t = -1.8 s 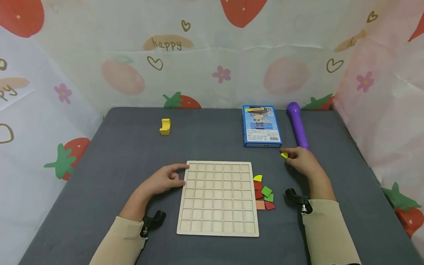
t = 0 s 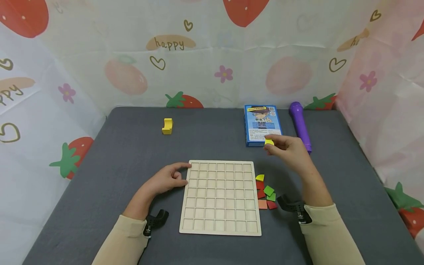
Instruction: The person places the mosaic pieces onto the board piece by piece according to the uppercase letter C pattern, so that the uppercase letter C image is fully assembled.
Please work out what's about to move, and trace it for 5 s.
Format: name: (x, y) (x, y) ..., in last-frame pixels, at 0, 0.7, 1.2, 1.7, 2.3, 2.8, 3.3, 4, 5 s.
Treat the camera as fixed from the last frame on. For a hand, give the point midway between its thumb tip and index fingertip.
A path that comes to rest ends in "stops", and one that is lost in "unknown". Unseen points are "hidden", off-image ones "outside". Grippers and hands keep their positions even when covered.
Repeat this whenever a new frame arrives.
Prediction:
yellow quarter-circle mosaic piece: (269, 142) (236, 161) (229, 174) stops
red square mosaic piece: (260, 185) (260, 185) (260, 185) (260, 185) (260, 185) (260, 185) (260, 185) (261, 187) (258, 164)
right hand: (258, 142) (229, 160) (223, 173) (223, 174) (237, 157) (257, 159) (255, 182) (255, 179) (255, 165)

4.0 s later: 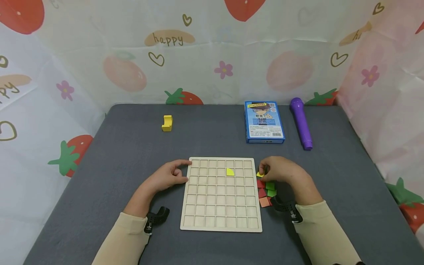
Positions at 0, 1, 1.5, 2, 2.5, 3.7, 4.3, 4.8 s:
red square mosaic piece: (261, 184) (259, 161) (245, 148) (225, 164) (220, 172) stops
right hand: (256, 176) (255, 162) (242, 150) (222, 163) (218, 169) (241, 150) (260, 160) (259, 164)

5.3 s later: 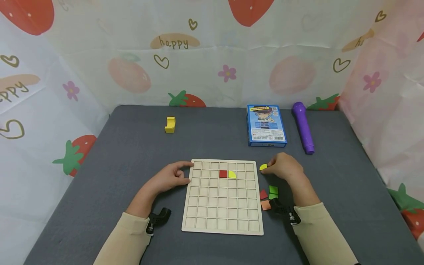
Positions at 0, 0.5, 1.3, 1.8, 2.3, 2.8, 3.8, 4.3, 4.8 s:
yellow quarter-circle mosaic piece: (264, 167) (260, 166) (250, 149) (220, 163) (215, 174) stops
green square mosaic piece: (274, 190) (274, 190) (274, 190) (274, 190) (274, 190) (274, 190) (274, 190) (274, 187) (264, 170)
right hand: (260, 168) (256, 163) (246, 150) (218, 162) (213, 171) (214, 168) (263, 178) (268, 184) (259, 168)

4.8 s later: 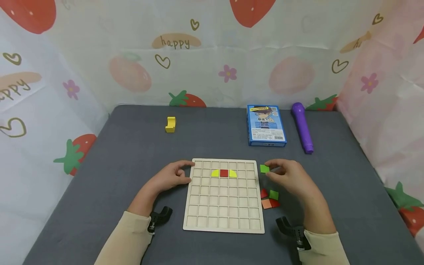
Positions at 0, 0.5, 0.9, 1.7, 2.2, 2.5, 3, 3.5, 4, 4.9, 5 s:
green square mosaic piece: (264, 169) (245, 160) (220, 177) (214, 181) stops
green square mosaic piece: (274, 195) (274, 195) (274, 195) (274, 195) (274, 195) (274, 195) (274, 195) (275, 190) (273, 167) (220, 185) (216, 190)
right hand: (259, 167) (241, 160) (218, 176) (214, 180) (225, 172) (239, 171) (264, 183) (270, 189) (269, 168) (221, 182) (218, 186)

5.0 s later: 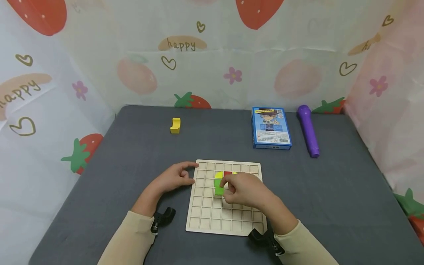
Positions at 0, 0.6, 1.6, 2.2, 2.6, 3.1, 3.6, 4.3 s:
red quarter-circle mosaic piece: (268, 196) (268, 196) (268, 196) (268, 196) (268, 196) (268, 195) (270, 193) (262, 183)
right hand: (221, 187) (218, 189) (217, 189) (244, 184) (264, 192) (262, 194) (266, 191) (258, 181)

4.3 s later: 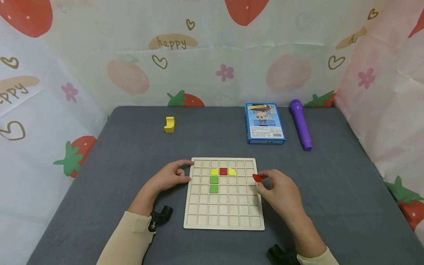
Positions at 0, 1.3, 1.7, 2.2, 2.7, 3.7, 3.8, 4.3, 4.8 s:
red quarter-circle mosaic piece: (257, 178) (213, 197) stops
orange square mosaic piece: (267, 200) (267, 200) (267, 200) (268, 199) (269, 198) (239, 184) (234, 188) (223, 199) (222, 198)
right hand: (253, 177) (212, 197) (215, 193) (241, 192) (263, 196) (236, 183) (231, 186) (220, 197) (221, 197)

